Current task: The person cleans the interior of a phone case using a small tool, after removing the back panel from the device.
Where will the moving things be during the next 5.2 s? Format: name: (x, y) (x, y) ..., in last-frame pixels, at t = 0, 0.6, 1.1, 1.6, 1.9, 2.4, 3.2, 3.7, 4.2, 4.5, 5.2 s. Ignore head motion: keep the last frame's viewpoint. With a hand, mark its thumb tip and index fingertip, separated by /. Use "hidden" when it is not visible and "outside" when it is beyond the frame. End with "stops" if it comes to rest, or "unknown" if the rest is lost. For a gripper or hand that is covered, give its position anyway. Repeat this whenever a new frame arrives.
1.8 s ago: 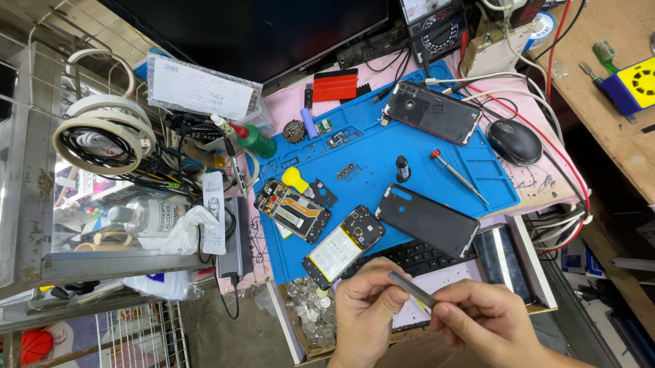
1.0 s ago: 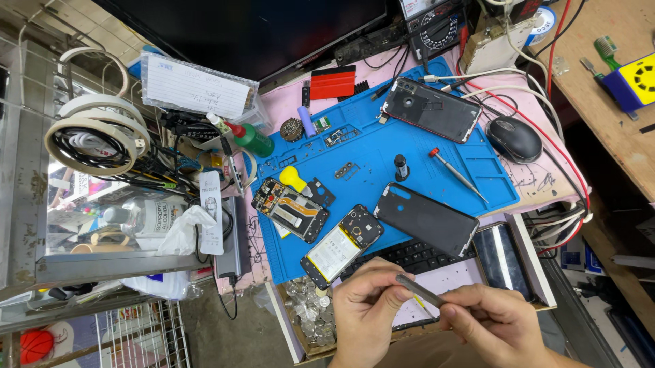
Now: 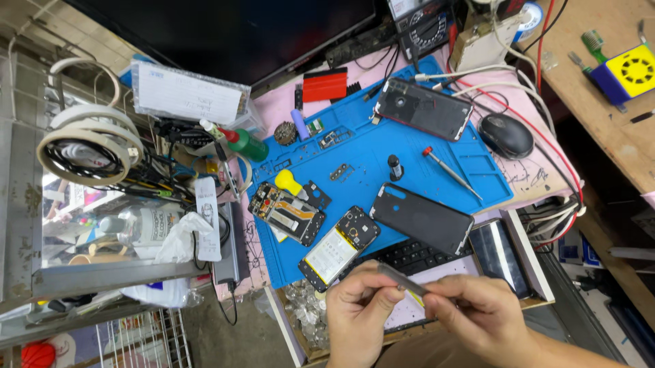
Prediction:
metal file with pink handle: (417, 290) (431, 284) (423, 292) (422, 295) (422, 301) (416, 295) (434, 279) (432, 291) (420, 300) (422, 299) (430, 278)
tiny metal phone part: hidden (399, 288) hidden hidden hidden hidden (419, 303) (418, 313) (417, 308) (416, 305) (415, 298)
left hand: (403, 290)/(398, 285) (399, 290)/(391, 283) (409, 294)/(401, 287) (400, 291)/(396, 287) (389, 291)/(385, 288) (396, 294)/(396, 292) (415, 305)/(411, 298) (412, 306)/(405, 294) (386, 291)/(396, 286) (383, 287)/(385, 276) (414, 294)/(406, 293)
right hand: (434, 305)/(427, 294) (451, 295)/(442, 292) (442, 305)/(432, 292) (434, 304)/(431, 291) (431, 309)/(434, 293) (427, 303)/(427, 289) (434, 301)/(428, 300) (430, 309)/(420, 299) (433, 307)/(421, 314) (436, 306)/(424, 309) (428, 298)/(420, 299)

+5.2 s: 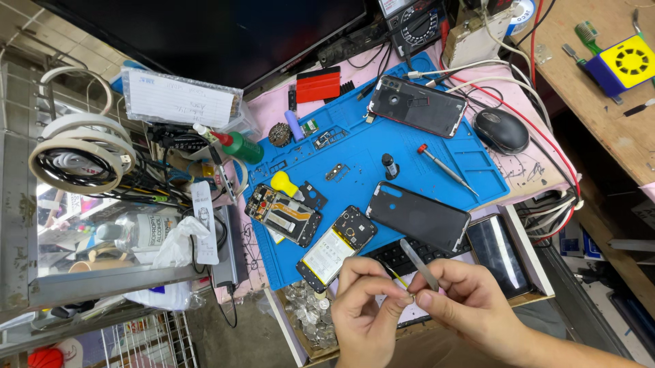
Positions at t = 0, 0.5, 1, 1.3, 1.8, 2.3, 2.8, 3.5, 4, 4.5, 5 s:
metal file with pink handle: (428, 276) (435, 276) (416, 284) (421, 309) (420, 316) (407, 291) (403, 302) (398, 304) (419, 280) (420, 297) (421, 288)
tiny metal phone part: (412, 296) (416, 298) (391, 284) (383, 285) (391, 289) hidden hidden hidden (401, 290) (402, 293) (403, 297)
left hand: (411, 293)/(403, 292) (415, 302)/(403, 293) (383, 286)/(377, 283) (374, 279)/(369, 280) (385, 287)/(380, 287) (395, 290)/(391, 291) (383, 289)/(382, 289) (377, 288)/(374, 285) (398, 292)/(394, 292) (393, 289)/(392, 284) (398, 295)/(395, 293)
right hand: (426, 296)/(418, 296) (428, 298)/(424, 299) (431, 299)/(412, 291) (437, 322)/(423, 319) (427, 326)/(424, 341) (426, 313)/(423, 328) (418, 321)/(420, 339) (413, 325)/(417, 342) (439, 298)/(411, 288) (437, 316)/(407, 291) (437, 311)/(408, 292)

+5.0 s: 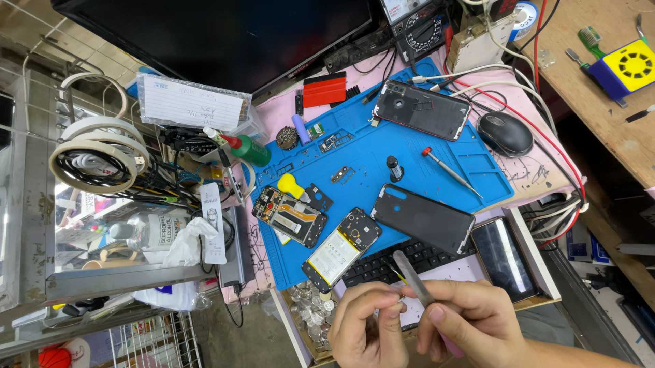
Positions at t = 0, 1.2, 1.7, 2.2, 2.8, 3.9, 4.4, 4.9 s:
metal file with pink handle: (419, 288) (406, 297) (418, 319) (406, 281) (433, 282) (426, 287) (427, 317) (414, 301)
tiny metal phone part: (401, 297) hidden hidden (410, 303) (413, 302) (412, 309) (407, 303) (412, 312)
left hand: (396, 295)/(393, 293) (395, 294)/(386, 294) (391, 292)/(384, 293) (403, 298)/(396, 298) (409, 299)/(400, 300) (409, 306)/(398, 304) stops
right hand: (435, 312)/(406, 293) (430, 328)/(415, 268) (425, 337)/(412, 287) (430, 310)/(407, 262) (436, 312)/(423, 295) (442, 318)/(415, 287) (439, 335)/(426, 290) (432, 330)/(414, 285)

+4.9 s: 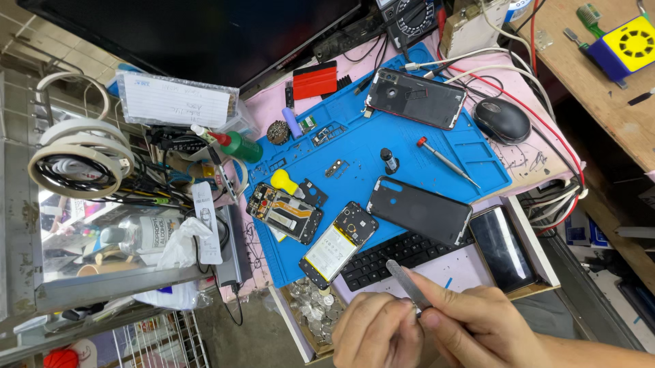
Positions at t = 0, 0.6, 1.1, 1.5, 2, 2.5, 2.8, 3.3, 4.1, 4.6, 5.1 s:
metal file with pink handle: (418, 296) (418, 286) (432, 287) (427, 315) (425, 277) (431, 285) (432, 284) (429, 293) (424, 287) (426, 288) (423, 280)
left hand: (412, 302)/(402, 300) (418, 306)/(408, 303) (412, 308)/(402, 304) (406, 299)/(397, 297) (411, 304)/(404, 300) (412, 303)/(403, 299) (419, 307)/(407, 299) (406, 311)/(409, 304) (413, 308)/(404, 305) (419, 314)/(405, 304) (414, 298)/(409, 295)
right hand: (436, 326)/(418, 281) (441, 313)/(422, 268) (452, 312)/(424, 288) (443, 331)/(423, 290) (444, 306)/(422, 266) (433, 312)/(422, 298) (435, 316)/(430, 305) (431, 320)/(428, 309) (427, 319)/(415, 301) (426, 317)/(422, 308) (427, 312)/(421, 300)

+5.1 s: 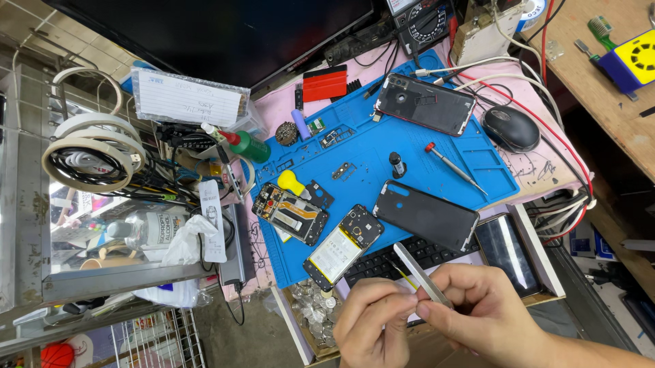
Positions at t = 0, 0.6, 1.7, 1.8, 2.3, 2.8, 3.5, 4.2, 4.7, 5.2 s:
metal file with pink handle: (425, 281) (431, 284) (420, 319) (418, 319) (402, 301) (412, 313) (431, 277) (436, 281) (417, 307) (415, 312)
tiny metal phone part: (417, 297) (413, 300) (396, 294) hidden hidden hidden (406, 302) (414, 306) (401, 305) (400, 304)
left hand: (417, 298)/(411, 296) (408, 296)/(401, 294) (391, 289)/(385, 294) (394, 291)/(389, 297) (386, 293)/(381, 298) (393, 290)/(388, 293) (397, 295)/(392, 298) (413, 304)/(402, 301) (401, 307)/(390, 301) (398, 301)/(386, 300)
right hand: (428, 313)/(423, 301) (429, 308)/(424, 295) (432, 343)/(428, 282) (430, 341)/(431, 270) (422, 341)/(415, 260) (420, 342)/(413, 271) (438, 300)/(412, 289) (429, 309)/(422, 299) (440, 343)/(423, 278) (427, 330)/(420, 291)

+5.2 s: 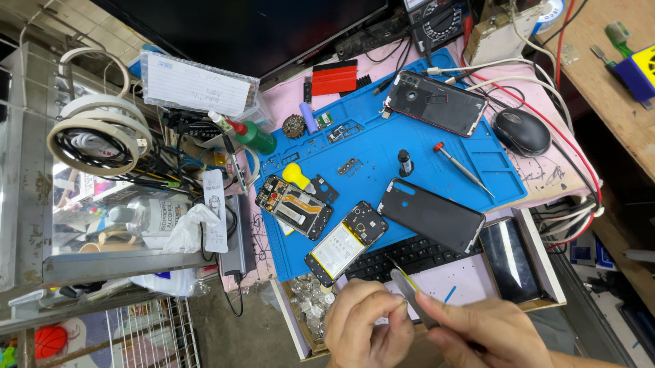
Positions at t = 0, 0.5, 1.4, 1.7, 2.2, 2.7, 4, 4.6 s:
metal file with pink handle: (422, 310) (411, 288) (426, 307) (421, 299) (439, 285) (426, 313) (427, 319) (423, 303)
tiny metal phone part: (406, 301) (414, 308) (409, 299) (412, 302) (418, 312) (418, 316) (414, 313) (413, 305)
left hand: (405, 298)/(393, 296) (411, 300)/(400, 299) (406, 298)/(396, 295) (412, 303)/(401, 298) (416, 310)/(404, 307) (417, 309)/(404, 308) (414, 312)/(400, 309) (411, 302)/(402, 299)
right hand: (434, 327)/(428, 288) (432, 310)/(420, 275) (443, 325)/(439, 289) (438, 319)/(431, 282) (460, 311)/(450, 266) (438, 324)/(438, 289) (445, 333)/(441, 300) (440, 327)/(432, 291)

